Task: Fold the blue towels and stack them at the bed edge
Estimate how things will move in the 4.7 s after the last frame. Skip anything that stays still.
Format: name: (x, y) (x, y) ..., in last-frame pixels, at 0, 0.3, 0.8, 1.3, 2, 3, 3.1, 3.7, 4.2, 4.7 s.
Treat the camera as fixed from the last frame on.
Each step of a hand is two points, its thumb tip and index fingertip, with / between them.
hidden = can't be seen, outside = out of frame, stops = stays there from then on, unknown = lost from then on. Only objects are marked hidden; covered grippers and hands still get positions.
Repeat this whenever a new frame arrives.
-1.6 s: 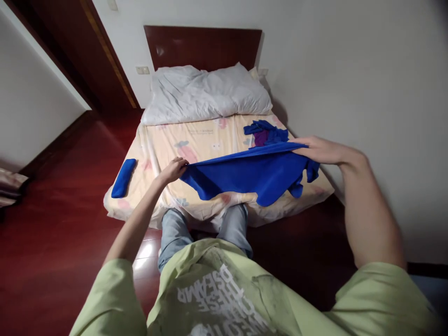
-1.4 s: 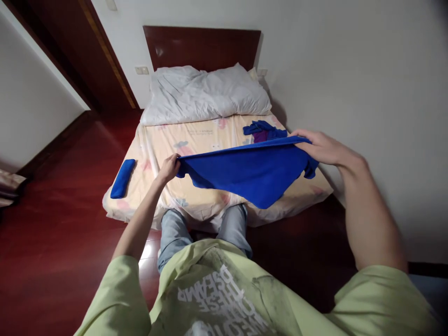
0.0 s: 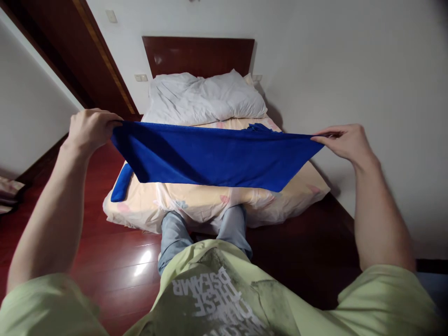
blue towel with white tag: (216, 156) (215, 152) (212, 157) (205, 170) (196, 151) (200, 184) (200, 185) (200, 178) stops
left hand: (120, 121)/(122, 117) (121, 123)/(123, 124) (123, 135)/(123, 137) (129, 148)/(128, 150) (143, 171)/(146, 169) (157, 169)/(157, 169) (159, 169)/(159, 169) (158, 163)/(158, 164) (170, 171)/(167, 166) unknown

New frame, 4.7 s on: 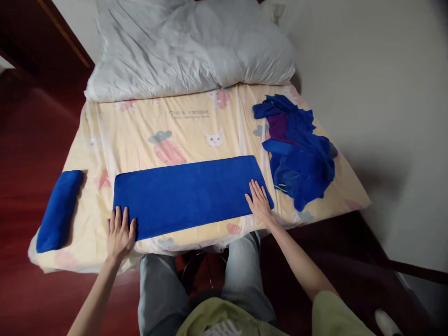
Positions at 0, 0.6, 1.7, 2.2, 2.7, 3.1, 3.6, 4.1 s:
blue towel with white tag: (190, 195) (190, 195) (196, 196) (197, 195) (198, 196) (197, 195) (226, 152) hidden
right hand: (245, 193)/(248, 179) (254, 206)/(253, 196) (198, 225)/(200, 225) (200, 222)/(201, 224) (202, 226)/(204, 230) (210, 225)/(214, 228) unknown

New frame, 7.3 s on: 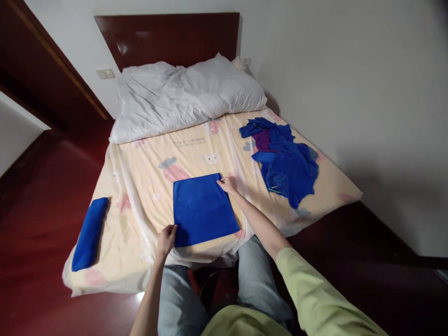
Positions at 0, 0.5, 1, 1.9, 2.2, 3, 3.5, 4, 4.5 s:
left hand: (177, 225)/(177, 229) (177, 226)/(178, 227) (234, 232)/(234, 233) (240, 228)/(242, 228) (184, 194)/(183, 189) (180, 177)/(180, 177) (193, 191)/(188, 182) (187, 249)/(186, 234) (180, 246)/(189, 232)
right hand: (218, 182)/(219, 184) (222, 173)/(222, 175) (223, 177)/(222, 176) (220, 174)/(221, 176) (220, 175)/(220, 174) (216, 171)/(215, 169) (211, 189)/(211, 178) (238, 225)/(232, 214) (239, 227)/(229, 222)

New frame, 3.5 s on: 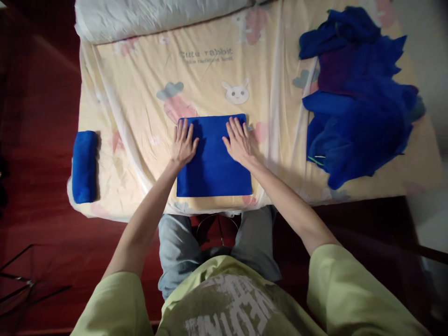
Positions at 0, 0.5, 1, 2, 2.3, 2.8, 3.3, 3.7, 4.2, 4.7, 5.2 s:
left hand: (199, 140)/(194, 125) (186, 205)/(187, 190) (179, 201)/(190, 188) (175, 184)/(179, 182) (175, 185)/(178, 182) (177, 186)/(178, 184) (178, 187)/(179, 186) (178, 187)/(176, 183) (178, 188)/(179, 186) (182, 190)/(188, 182) (185, 197)/(187, 184)
right hand: (224, 141)/(227, 124) (249, 193)/(245, 179) (249, 193)/(238, 186) (251, 177)/(247, 175) (252, 178)/(247, 178) (251, 177)/(248, 176) (250, 178)/(249, 175) (251, 178)/(249, 176) (252, 179)/(250, 177) (251, 183)/(241, 180) (248, 192)/(242, 179)

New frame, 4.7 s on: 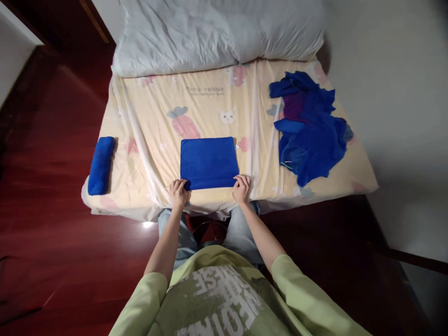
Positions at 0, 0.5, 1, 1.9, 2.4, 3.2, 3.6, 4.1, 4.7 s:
blue towel with white tag: (209, 163) (208, 166) (208, 164) (209, 169) (209, 169) (210, 170) (209, 174) stops
left hand: (183, 187)/(189, 181) (186, 192)/(188, 181) (180, 184)/(182, 180) (181, 181)/(180, 179) (182, 184)/(186, 179) (179, 182)/(180, 179) (179, 181)/(178, 179) (180, 181)/(178, 179) (184, 185)/(186, 180)

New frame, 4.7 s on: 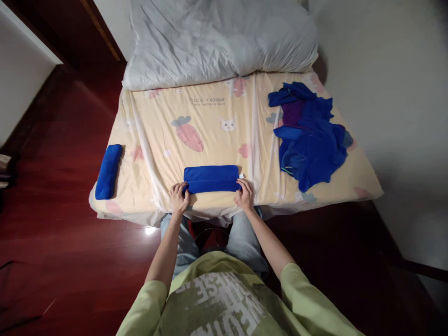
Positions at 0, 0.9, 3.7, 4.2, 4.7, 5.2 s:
blue towel with white tag: (211, 179) (212, 184) (116, 173) stops
crumpled blue towel: (319, 151) (319, 151) (327, 148) (343, 150) outside outside
left hand: (187, 190)/(189, 185) (181, 185)/(180, 181) unknown
right hand: (240, 190)/(235, 182) (239, 185)/(240, 180) (321, 166)/(334, 163) (403, 117)/(387, 118) unknown

